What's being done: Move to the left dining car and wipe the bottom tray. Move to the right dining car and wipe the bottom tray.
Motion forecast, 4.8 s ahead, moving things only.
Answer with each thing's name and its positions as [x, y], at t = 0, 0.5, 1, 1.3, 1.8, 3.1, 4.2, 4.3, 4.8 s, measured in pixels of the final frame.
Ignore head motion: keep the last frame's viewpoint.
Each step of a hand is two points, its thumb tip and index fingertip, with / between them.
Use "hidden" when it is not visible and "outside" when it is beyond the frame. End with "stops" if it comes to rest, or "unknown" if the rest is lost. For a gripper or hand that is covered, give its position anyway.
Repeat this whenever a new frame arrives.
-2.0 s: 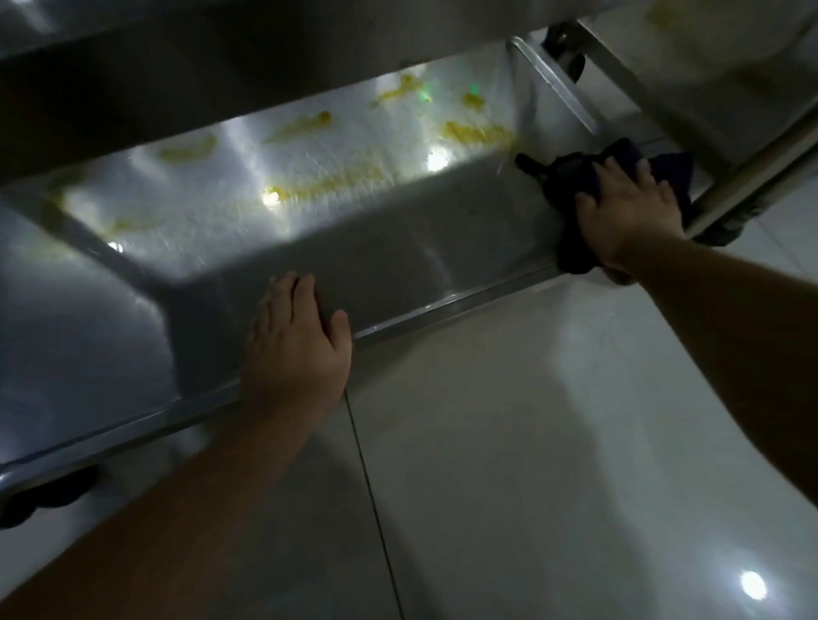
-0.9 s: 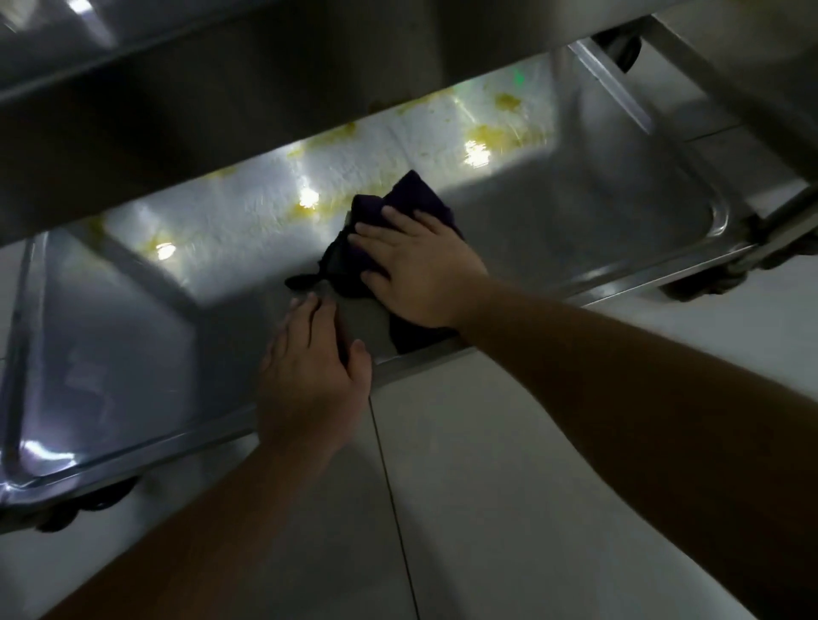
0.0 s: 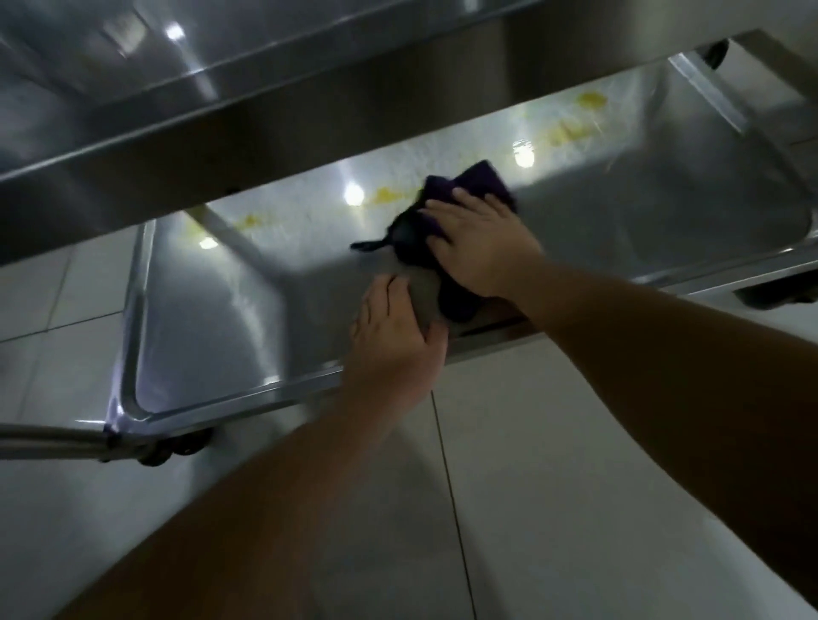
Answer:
dark purple cleaning cloth: [454, 230] [505, 210] [315, 319] [502, 275] [515, 292] hidden hidden hidden hidden
left hand: [435, 315]/[406, 275] [199, 386]/[194, 388] [196, 384]/[182, 346] stops
right hand: [432, 237]/[424, 209] [466, 207]/[493, 183] [299, 348]/[289, 310] [470, 287]/[489, 251] [483, 328]/[505, 281] unknown

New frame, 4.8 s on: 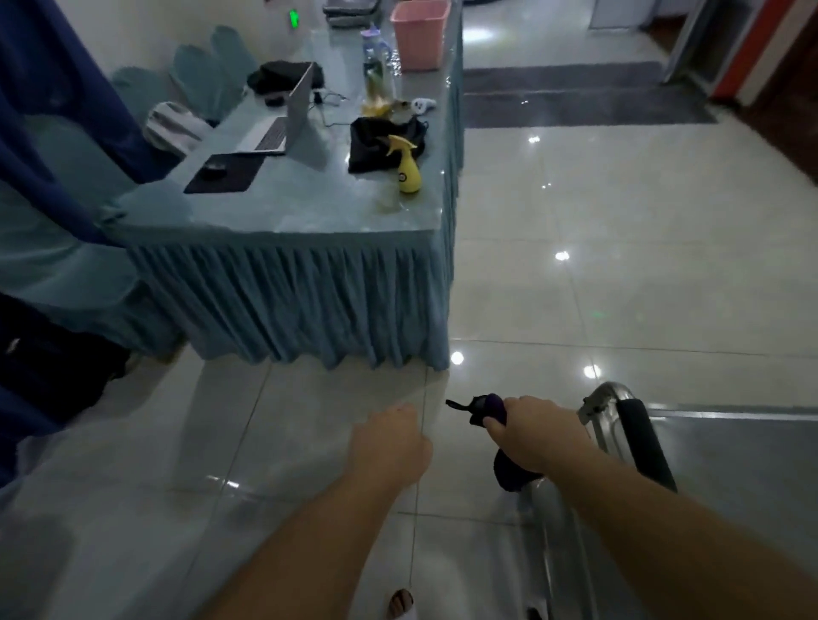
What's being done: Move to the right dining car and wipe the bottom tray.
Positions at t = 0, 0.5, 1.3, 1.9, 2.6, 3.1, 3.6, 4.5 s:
dark purple cleaning cloth: [501, 432] [507, 346] [603, 241] [705, 264] outside outside outside [738, 450]
left hand: [418, 431]/[411, 415] [442, 332]/[436, 325] [557, 202]/[551, 201] [678, 209]/[682, 211] outside outside outside [781, 440]/[786, 455]
right hand: [484, 416]/[510, 427] [497, 334]/[516, 346] [599, 232]/[611, 245] [710, 255]/[703, 270] outside outside outside [754, 455]/[733, 455]

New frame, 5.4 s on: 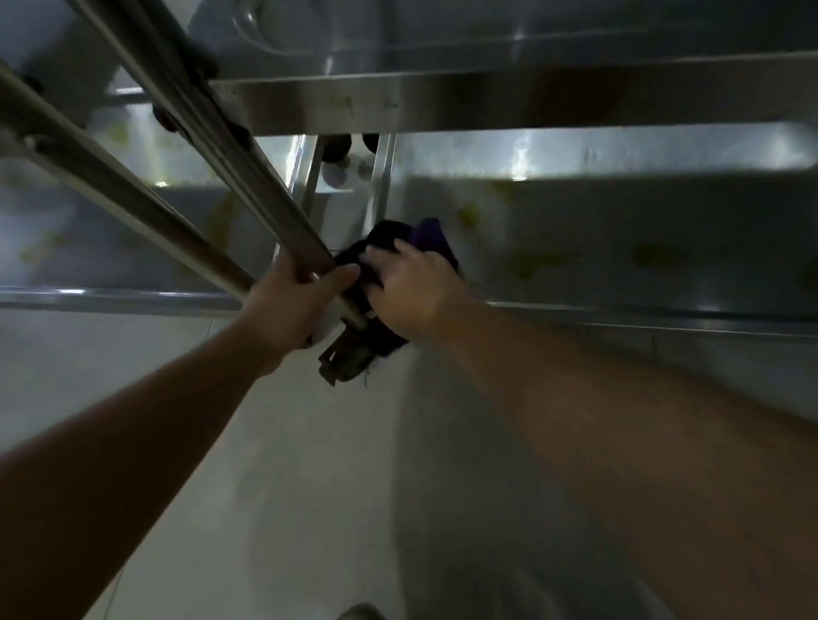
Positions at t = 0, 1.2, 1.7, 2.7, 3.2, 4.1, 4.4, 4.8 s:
dark purple cleaning cloth: [394, 266] [613, 173] [399, 218] [504, 269] [614, 278] outside outside outside
left hand: [356, 269]/[340, 263] [348, 261]/[347, 268] [348, 263]/[349, 269] [346, 266]/[344, 286] [474, 345]/[469, 358] [646, 282]/[599, 240] [647, 288]/[603, 242] [655, 291]/[601, 244]
right hand: [366, 277]/[364, 250] [581, 168]/[607, 149] [389, 243]/[374, 208] [483, 292]/[470, 257] [597, 303]/[576, 263] outside outside outside

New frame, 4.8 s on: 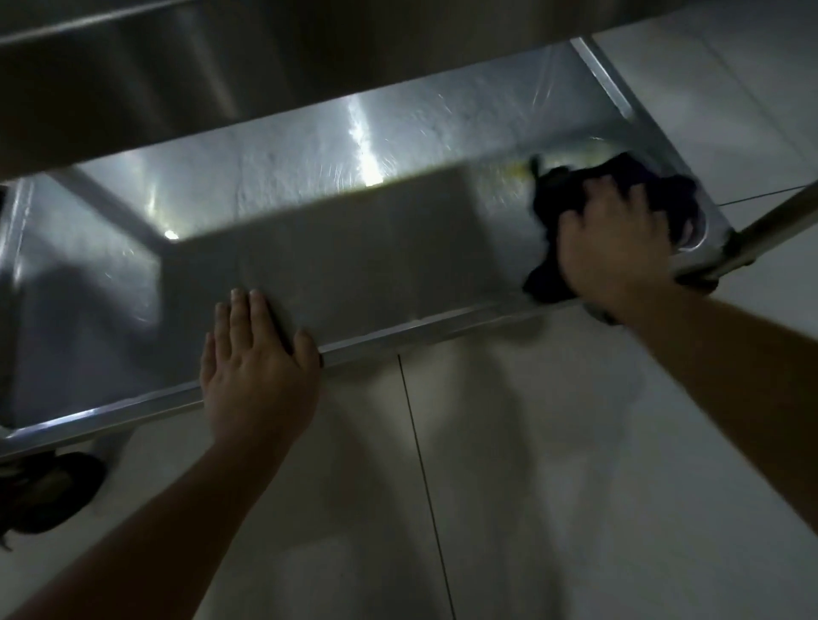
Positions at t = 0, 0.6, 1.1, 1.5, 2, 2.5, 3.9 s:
dark purple cleaning cloth: [607, 215] [627, 160] [531, 254] [594, 141] [376, 256] [369, 210] [300, 315]
left hand: [299, 330]/[246, 293] [293, 338]/[250, 292] [295, 342]/[253, 295] [293, 341]/[251, 294] [298, 342]/[255, 293] [298, 339]/[251, 293] [70, 357]/[50, 312]
right hand: [568, 219]/[589, 194] [603, 147]/[627, 129] [522, 281]/[498, 244] [558, 125]/[581, 110] [363, 287]/[342, 250] [324, 184]/[341, 164] [281, 358]/[286, 308]

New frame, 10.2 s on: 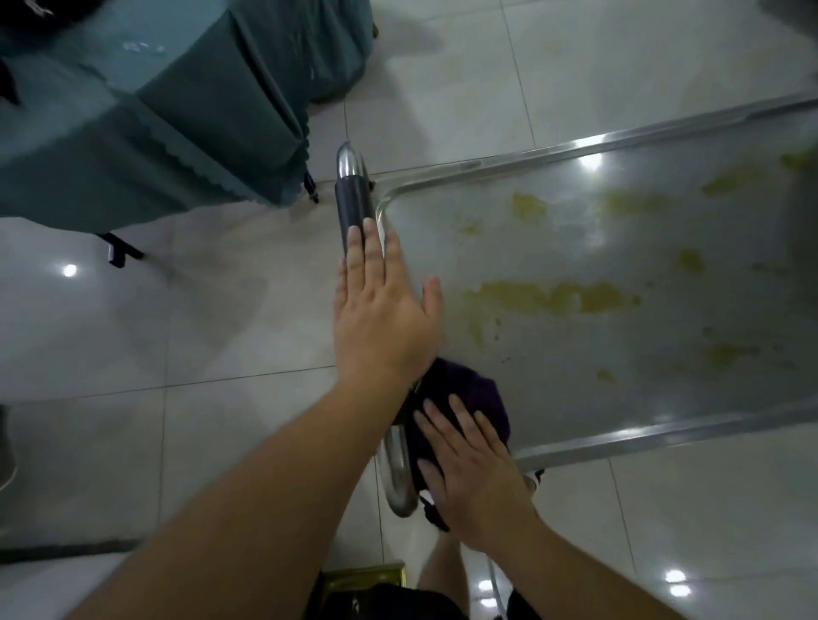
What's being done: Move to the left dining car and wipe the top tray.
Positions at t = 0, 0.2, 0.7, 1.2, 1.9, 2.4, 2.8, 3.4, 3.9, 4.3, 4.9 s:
dark purple cleaning cloth: [458, 419] [444, 323] [440, 233] [504, 343] [554, 365] [537, 219] [577, 287] [621, 196] [697, 333] [694, 258] [708, 282]
left hand: [428, 272]/[380, 226] [421, 269]/[379, 224] [414, 274]/[378, 228] [415, 278]/[376, 231] [412, 281]/[378, 228] [420, 286]/[377, 235] [424, 272]/[380, 233] [424, 279]/[376, 241] [422, 276]/[377, 234] [416, 282]/[375, 241] [408, 278]/[376, 241]
right hand: [424, 457]/[423, 412] [403, 352]/[406, 301] [408, 259]/[411, 226] [484, 370]/[477, 328] [538, 398]/[533, 349] [517, 235]/[516, 202] [558, 315]/[556, 273] [597, 209]/[597, 178] [677, 361]/[669, 319] [672, 282]/[664, 247] [684, 302]/[681, 269]

